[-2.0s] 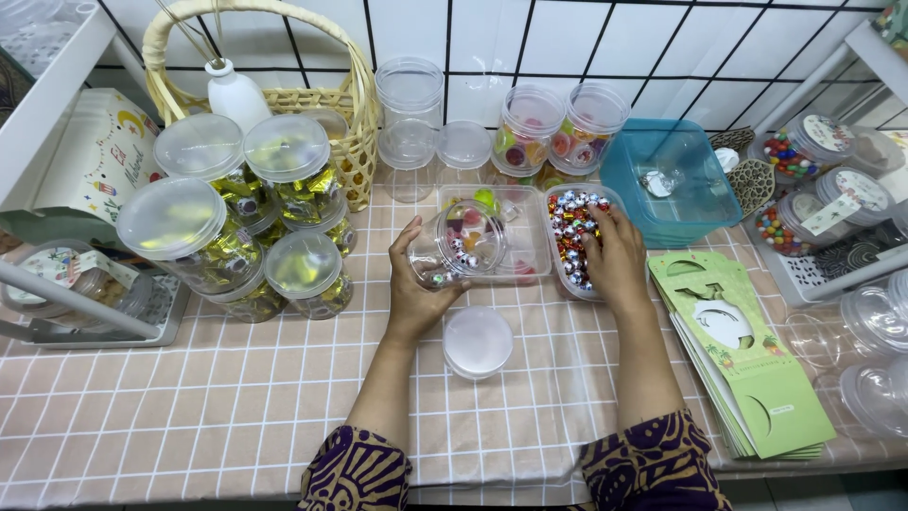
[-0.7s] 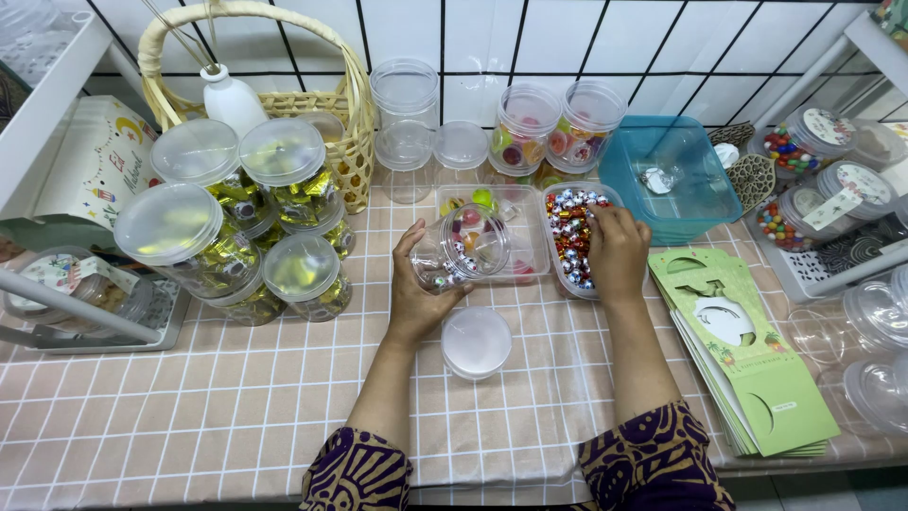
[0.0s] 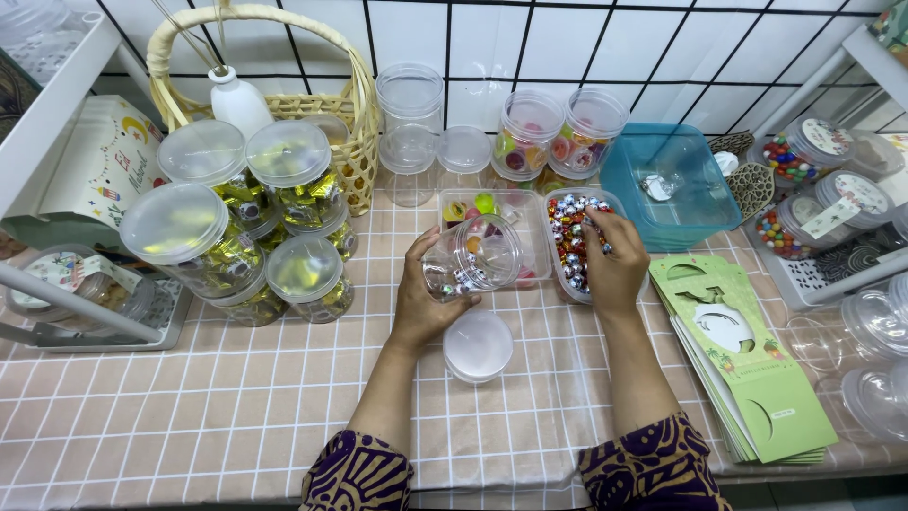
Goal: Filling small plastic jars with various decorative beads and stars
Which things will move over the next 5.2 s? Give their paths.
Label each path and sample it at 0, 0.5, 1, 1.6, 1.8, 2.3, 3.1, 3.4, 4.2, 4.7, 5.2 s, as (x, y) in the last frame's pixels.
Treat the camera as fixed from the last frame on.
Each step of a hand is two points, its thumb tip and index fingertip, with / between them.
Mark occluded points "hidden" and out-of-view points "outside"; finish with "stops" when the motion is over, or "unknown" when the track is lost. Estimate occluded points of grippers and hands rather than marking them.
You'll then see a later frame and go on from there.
clear plastic jar: (471, 260) (473, 263) (473, 260) (473, 258) (473, 258) (472, 260) (477, 263) (478, 263) (449, 243) (435, 238) (438, 239)
handful of silver beads: (604, 246) (503, 264) hidden hidden hidden hidden hidden hidden hidden hidden hidden
handful of silver beads: hidden hidden hidden (595, 250) (607, 240) (601, 260) (588, 229) (507, 269) hidden hidden hidden
left hand: (483, 298)/(436, 235) (489, 301)/(445, 237) (485, 300)/(439, 238) (485, 299)/(439, 235) (485, 299)/(439, 236) (485, 300)/(437, 237) (490, 303)/(447, 238) (490, 301)/(448, 237) (465, 284)/(409, 227) (432, 269)/(395, 232) (433, 271)/(400, 232)
right hand: (586, 227)/(586, 209) (508, 272)/(504, 252) (576, 272)/(574, 251) (580, 256)/(583, 240) (594, 245)/(597, 231) (584, 260)/(585, 250) (610, 226)/(602, 206) (547, 246)/(528, 204) (597, 260)/(602, 245) (596, 246)/(604, 239) (587, 278)/(582, 261)

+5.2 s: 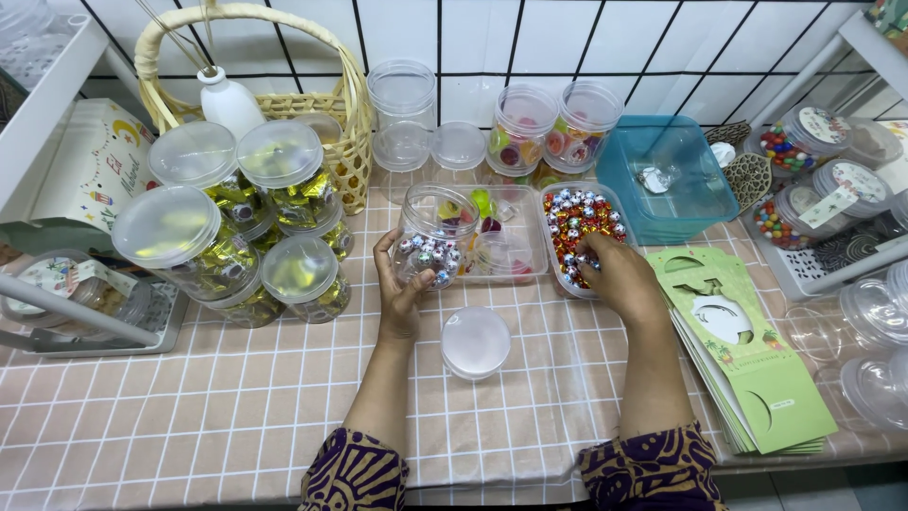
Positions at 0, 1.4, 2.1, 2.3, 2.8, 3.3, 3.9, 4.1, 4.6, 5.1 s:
clear plastic jar: (433, 237) (448, 245) (458, 246) (460, 248) (479, 264) (478, 266) (472, 259) stops
handful of silver beads: hidden hidden (607, 243) (609, 245) (580, 227) hidden hidden hidden hidden hidden
left hand: (428, 270)/(396, 230) (422, 268)/(407, 232) (444, 283)/(426, 229) (447, 285)/(428, 230) (471, 307)/(453, 237) (471, 306)/(453, 238) (462, 299)/(442, 235) stops
right hand: (584, 273)/(579, 255) (590, 267)/(583, 247) (607, 233)/(605, 215) (616, 232)/(607, 212) (578, 237)/(581, 214) (523, 268)/(501, 230) (559, 243)/(550, 207) (560, 246)/(546, 214) (557, 242)/(550, 224) (620, 230)/(620, 218)

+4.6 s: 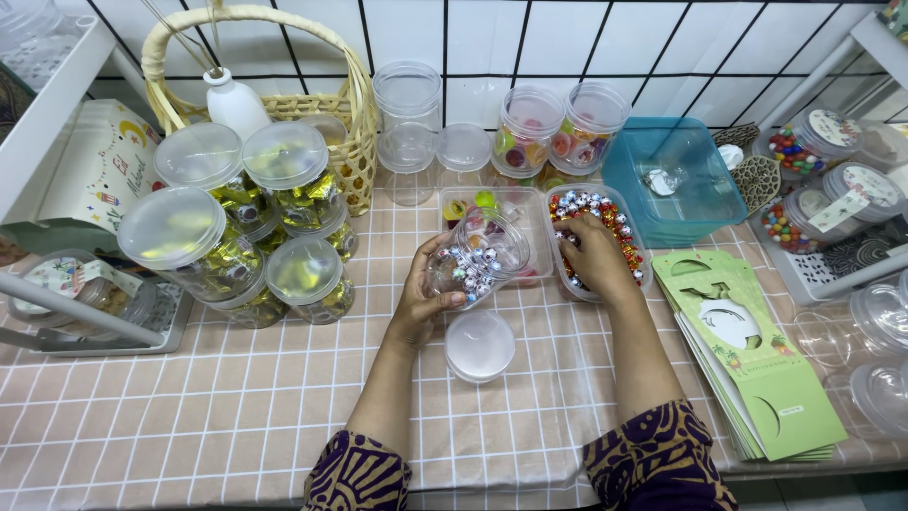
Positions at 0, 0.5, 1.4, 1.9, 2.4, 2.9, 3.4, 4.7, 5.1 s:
clear plastic jar: (477, 260) (476, 259) (479, 260) (486, 266) (487, 263) (486, 263) (484, 262) (465, 247) (452, 243)
left hand: (466, 299)/(447, 236) (466, 298)/(446, 236) (468, 299)/(449, 235) (477, 306)/(458, 239) (478, 300)/(457, 237) (479, 303)/(457, 238) (478, 302)/(456, 239) (463, 299)/(433, 236) (452, 282)/(424, 233)
right hand: (562, 243)/(554, 224) (625, 231)/(625, 219) (625, 244)/(612, 236) (624, 234)/(618, 223) (534, 240)/(528, 229) (592, 259)/(598, 249) (592, 269)/(590, 254) (579, 258)/(577, 238) (575, 258)/(583, 249)

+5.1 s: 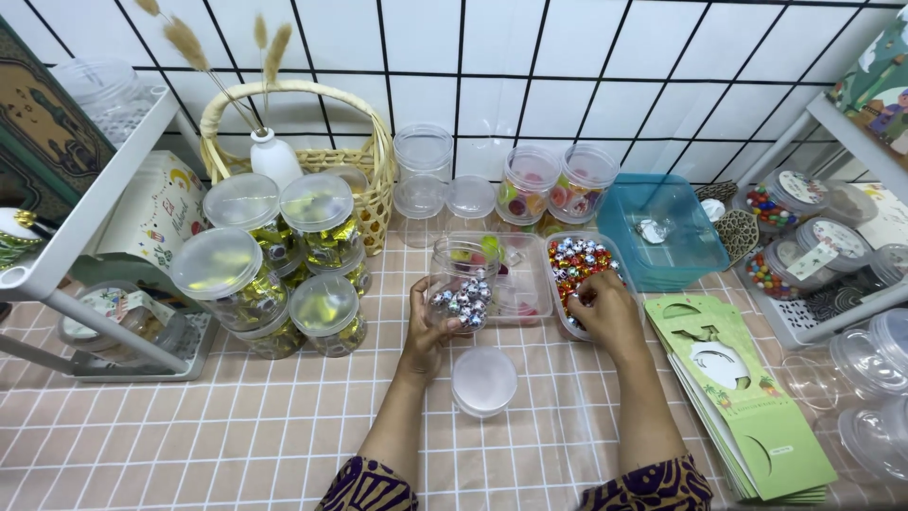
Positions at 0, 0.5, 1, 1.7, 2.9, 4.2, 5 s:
clear plastic jar: (461, 284) (459, 289) (488, 300) stops
handful of silver beads: hidden hidden hidden hidden hidden (576, 257) (553, 249)
left hand: (460, 319)/(435, 275) (481, 338)/(431, 278) (503, 347)/(451, 286) (504, 344)/(452, 286) (509, 341)/(458, 285) stops
right hand: (573, 302)/(581, 294) (582, 298)/(582, 286) (567, 277)/(578, 263) (602, 270)/(598, 260) (581, 249)/(575, 237) (576, 262)/(571, 254) (546, 254)/(541, 239)

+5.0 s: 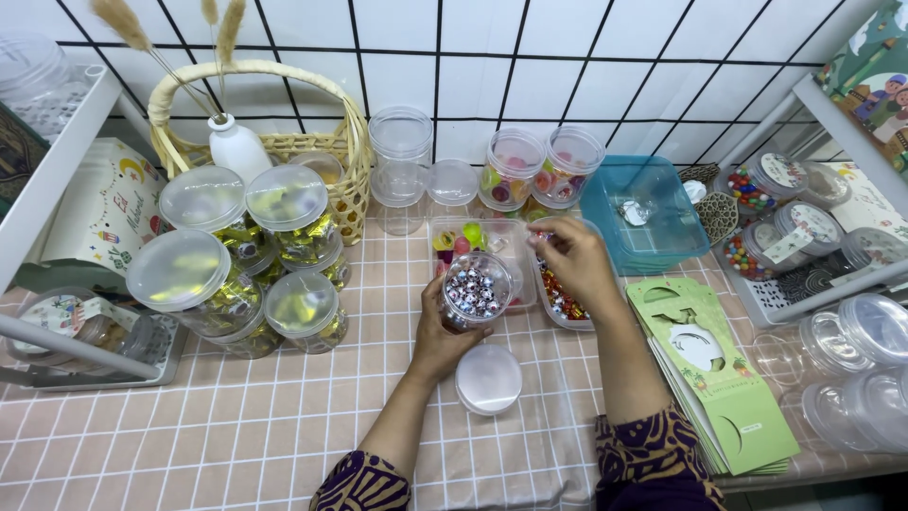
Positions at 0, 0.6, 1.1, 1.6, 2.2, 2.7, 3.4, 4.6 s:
handful of silver beads: (539, 238) hidden hidden hidden hidden (568, 229) (487, 264) hidden
right hand: (531, 244)/(527, 229) (548, 239)/(550, 229) (547, 240)/(550, 229) (549, 241)/(551, 230) (554, 242)/(556, 228) (563, 241)/(565, 225) (489, 275)/(485, 250) (605, 270)/(596, 257)

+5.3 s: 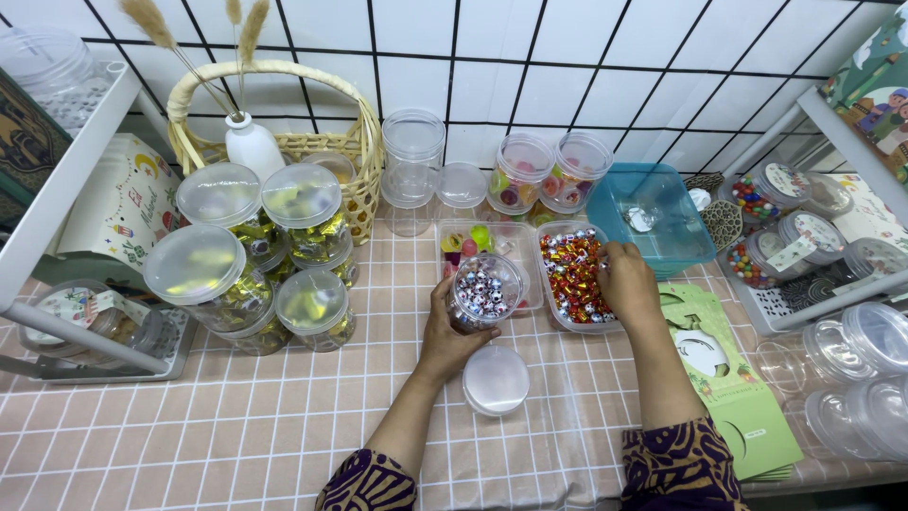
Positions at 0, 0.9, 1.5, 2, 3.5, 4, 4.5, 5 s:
handful of silver beads: (603, 263) (587, 234) (586, 232) (585, 231) (481, 285) hidden hidden hidden
right hand: (607, 272)/(602, 256) (581, 233)/(586, 225) (572, 240)/(580, 235) (577, 237)/(583, 231) (479, 288)/(472, 271) (595, 245)/(595, 246) (590, 243)/(591, 246) (583, 228)/(575, 222)

